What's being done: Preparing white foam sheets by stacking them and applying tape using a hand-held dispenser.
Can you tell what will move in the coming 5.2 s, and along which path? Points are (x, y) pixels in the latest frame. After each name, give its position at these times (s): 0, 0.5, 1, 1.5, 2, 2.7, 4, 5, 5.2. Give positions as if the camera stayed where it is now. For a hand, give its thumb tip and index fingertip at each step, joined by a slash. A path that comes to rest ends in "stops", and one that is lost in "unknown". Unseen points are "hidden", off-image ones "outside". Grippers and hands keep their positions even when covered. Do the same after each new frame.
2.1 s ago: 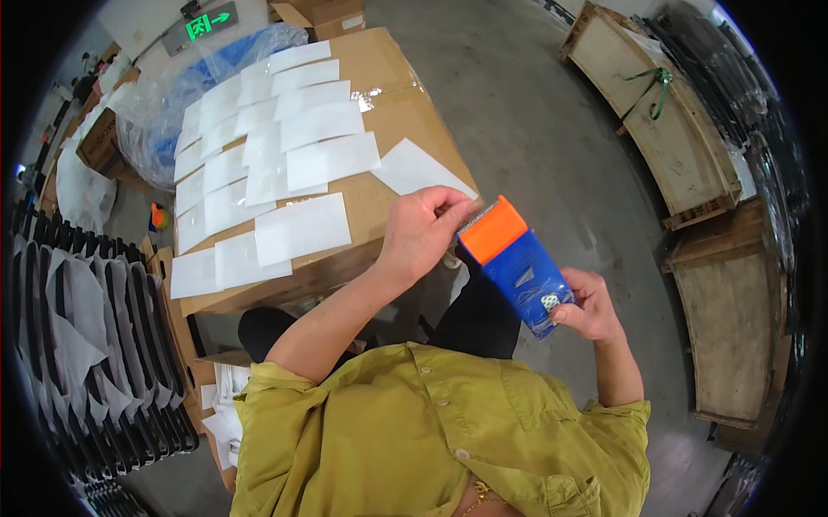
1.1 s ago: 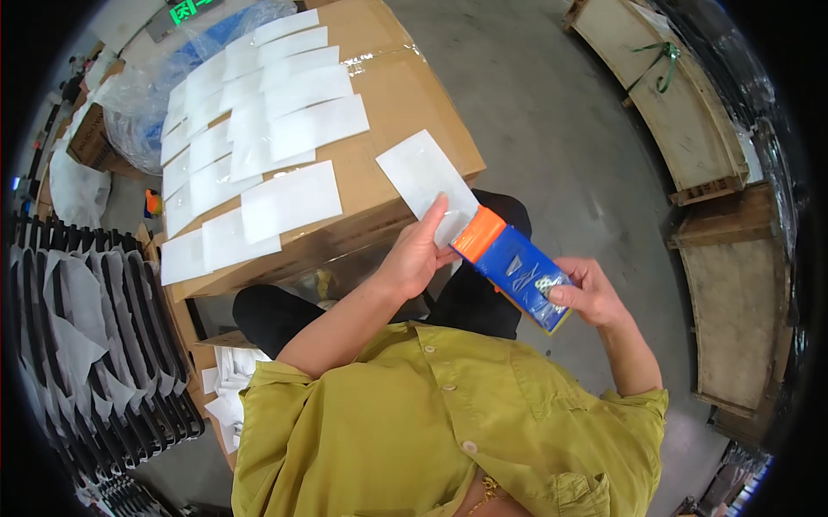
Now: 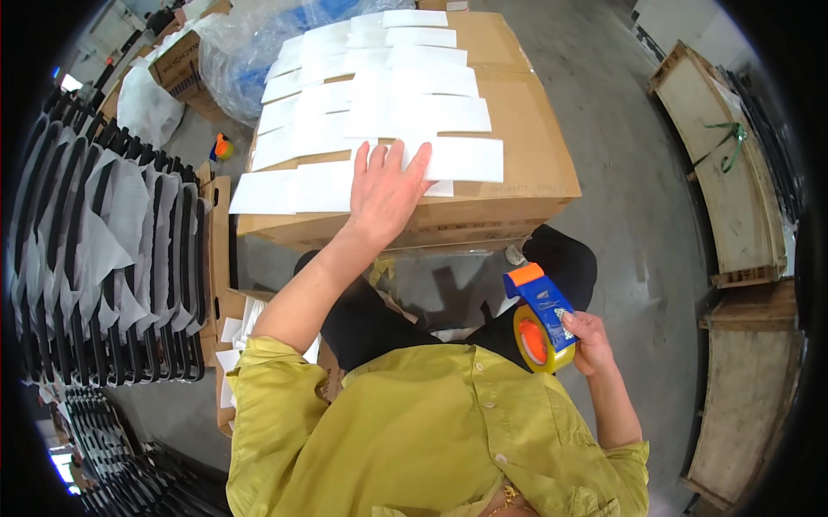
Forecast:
blue and orange tape dispenser: (541, 319) (530, 321) (530, 312) (525, 307) (516, 299) (503, 320) (549, 83) (553, 142) (553, 142)
white foam sheet: (455, 159) (459, 174) (453, 182) stops
stack of white foam sheets: hidden hidden hidden (252, 367) (248, 386) (236, 396) (184, 393) (475, 304) (477, 305)
left hand: (425, 183)/(424, 148) (453, 192)/(433, 154) (300, 375)/(271, 375) (285, 355)/(252, 370) (271, 388)/(251, 396) (247, 418)/(222, 412) (188, 424)/(177, 421) (441, 328)/(442, 293) (441, 327)/(442, 293)
right hand: (567, 315)/(553, 318) (553, 318)/(542, 324) (540, 304)/(535, 311) (523, 300)/(523, 308) (515, 302)/(517, 307) (515, 335)/(516, 334) (552, 103)/(571, 93) (527, 338)/(523, 327) (548, 335)/(546, 308)

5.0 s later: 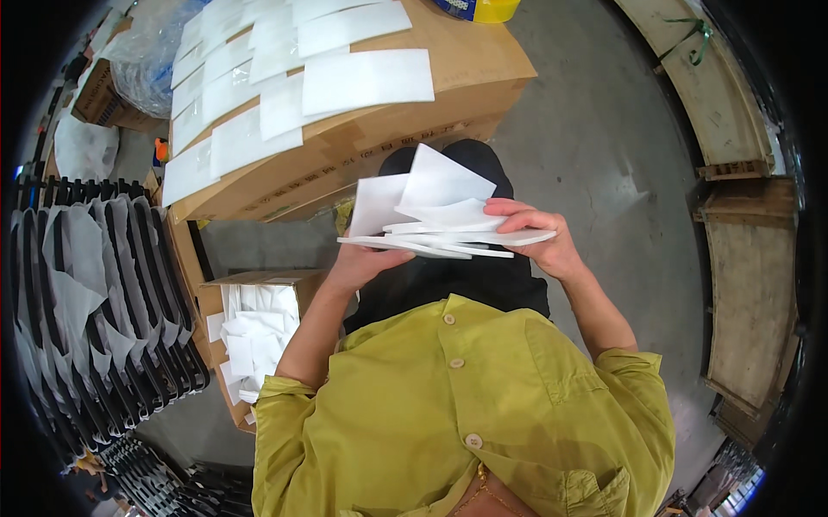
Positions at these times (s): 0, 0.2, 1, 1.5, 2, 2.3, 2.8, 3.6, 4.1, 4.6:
stack of white foam sheets: (437, 220) (438, 220) (448, 237) (441, 234) (442, 234) (435, 239) (434, 241) (442, 254) (433, 246) (431, 220)
white foam sheet: hidden hidden (388, 185) (388, 185) (388, 185) (388, 185) (388, 185) (388, 185) (411, 224) hidden
left hand: (409, 257)/(401, 217) (409, 255)/(400, 217) (415, 275)/(401, 223) (426, 264)/(412, 193) (385, 250)/(375, 213) (410, 272)/(402, 226) (413, 270)/(401, 224) (412, 289)/(406, 244) (411, 268)/(390, 230) (420, 268)/(368, 195)
right hand: (508, 247)/(501, 235) (531, 238)/(522, 207) (505, 250)/(486, 206) (490, 224)/(473, 195) (484, 211)/(464, 199) (506, 253)/(488, 208) (501, 271)/(502, 240) (467, 193)/(469, 171) (449, 205)/(431, 202) (505, 234)/(519, 163)

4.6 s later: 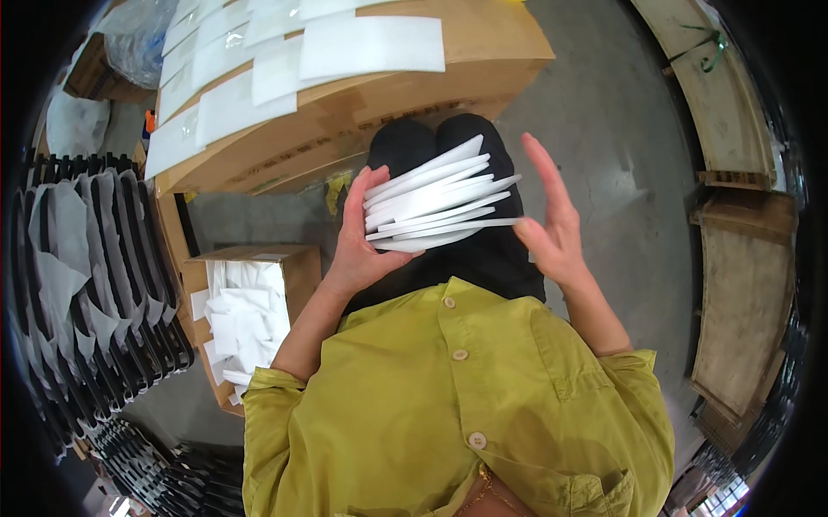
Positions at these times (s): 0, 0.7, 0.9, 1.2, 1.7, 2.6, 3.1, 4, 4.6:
blue and orange tape dispenser: outside outside outside outside outside outside outside outside (665, 101)
stack of white foam sheets: (433, 199) (421, 170) (417, 170) (414, 177) (408, 177) (412, 181) (415, 187) (341, 119) (476, 3)
left hand: (418, 249)/(366, 169) (410, 229)/(358, 142) (399, 221)/(351, 149) (394, 215)/(347, 148) (374, 186)/(345, 149) (365, 188)/(332, 143) (418, 228)/(352, 162) (302, 163)/(253, 83) outside
right hand: (514, 220)/(532, 146) (492, 147)/(485, 123) (497, 148)/(500, 115) (485, 160)/(471, 113) (460, 150)/(452, 129) (467, 170)/(469, 123) (475, 162)/(464, 127) outside (704, 139)/(679, 120)

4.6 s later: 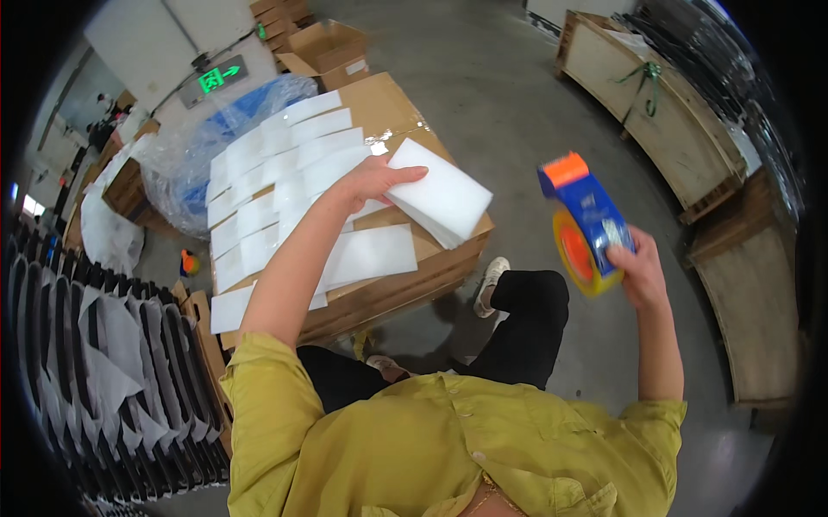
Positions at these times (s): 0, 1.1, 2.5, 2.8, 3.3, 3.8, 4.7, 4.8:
blue and orange tape dispenser: (586, 222) (549, 315) (538, 278) (535, 319) (541, 332) (569, 322) stops
white foam sheet: hidden (454, 191) (454, 191) (455, 229) (538, 226) (382, 53) (362, 93) (362, 94)
left hand: (424, 173)/(415, 170) (523, 250)/(526, 265) (419, 205)/(430, 222) (472, 235)/(481, 242) (499, 281)/(501, 267) (361, 76)/(365, 52) (361, 104)/(350, 99) (358, 106)/(349, 98)
right hand: (610, 249)/(598, 234) (567, 384)/(567, 336) (575, 294)/(553, 284) (571, 351)/(554, 331) (570, 353)/(553, 343) (592, 316)/(580, 316) (590, 327)/(585, 326) (588, 331)/(584, 331)

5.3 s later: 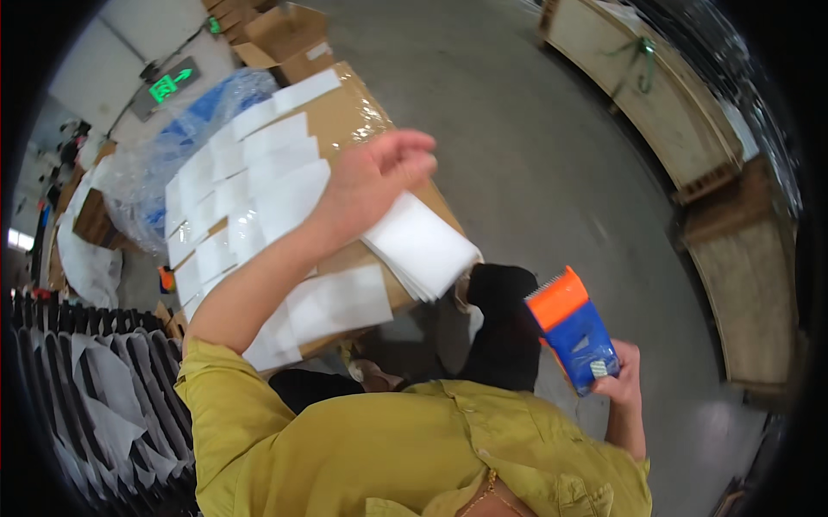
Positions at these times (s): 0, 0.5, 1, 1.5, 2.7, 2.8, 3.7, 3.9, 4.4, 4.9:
blue and orange tape dispenser: (573, 331) (541, 381) (535, 378) (547, 357) (524, 378) (530, 380) (545, 349) (541, 350) (535, 342) (543, 351)
white foam sheet: hidden (411, 282) (411, 282) (411, 282) (395, 274) (404, 276) (356, 96) (327, 100) (324, 122) (328, 122)
left hand: (430, 159)/(431, 144) (506, 348)/(515, 344) (485, 333)/(500, 348) (390, 218)/(391, 222) (436, 271)/(445, 258) (444, 272)/(452, 260) (328, 125)/(313, 95) (310, 120)/(298, 99) (326, 129)/(307, 128) (326, 132)/(308, 124)
right hand: (591, 390)/(584, 359) (566, 447)/(564, 403) (564, 442)/(553, 396) (590, 402)/(569, 370) (551, 427)/(542, 398) (555, 431)/(548, 404) (573, 347)/(558, 341) (566, 349)/(553, 345) (562, 346)/(553, 344) (565, 356)/(559, 352)

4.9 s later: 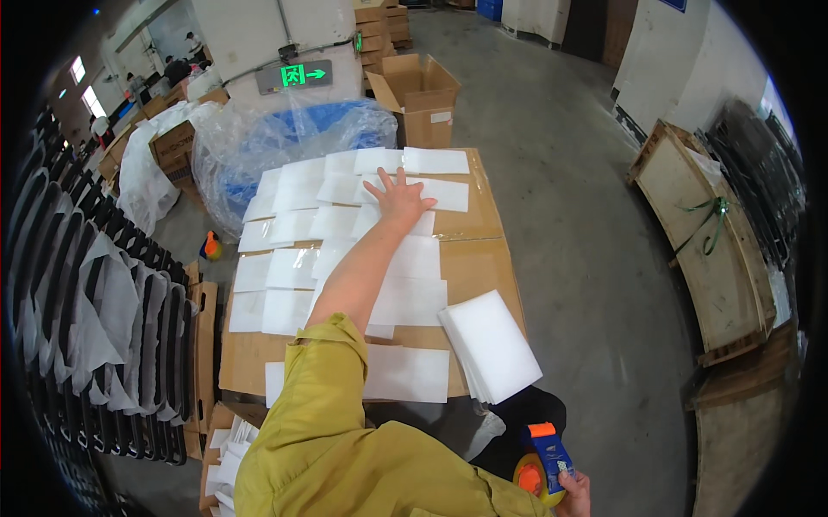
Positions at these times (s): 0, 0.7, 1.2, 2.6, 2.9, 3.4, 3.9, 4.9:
blue and orange tape dispenser: (545, 465) (576, 460) (536, 475) (527, 479) (529, 491) (530, 462) (530, 457) (523, 463)
white foam sheet: hidden hidden (495, 357) (492, 361) (583, 442) (464, 208) (452, 220) (448, 227)
left hand: (432, 203)/(418, 187) (561, 432)/(560, 434) (528, 425)/(521, 432) (508, 370)/(510, 366) (529, 459)/(533, 448) (430, 221)/(437, 193) (425, 232)/(428, 210) (441, 242)/(427, 223)
right hand: (563, 474)/(557, 470) (584, 497)/(581, 468) outside/(553, 498) outside/(530, 507) (552, 510)/(537, 492) (555, 467)/(543, 461) (551, 461)/(540, 459) (541, 471)/(530, 468)

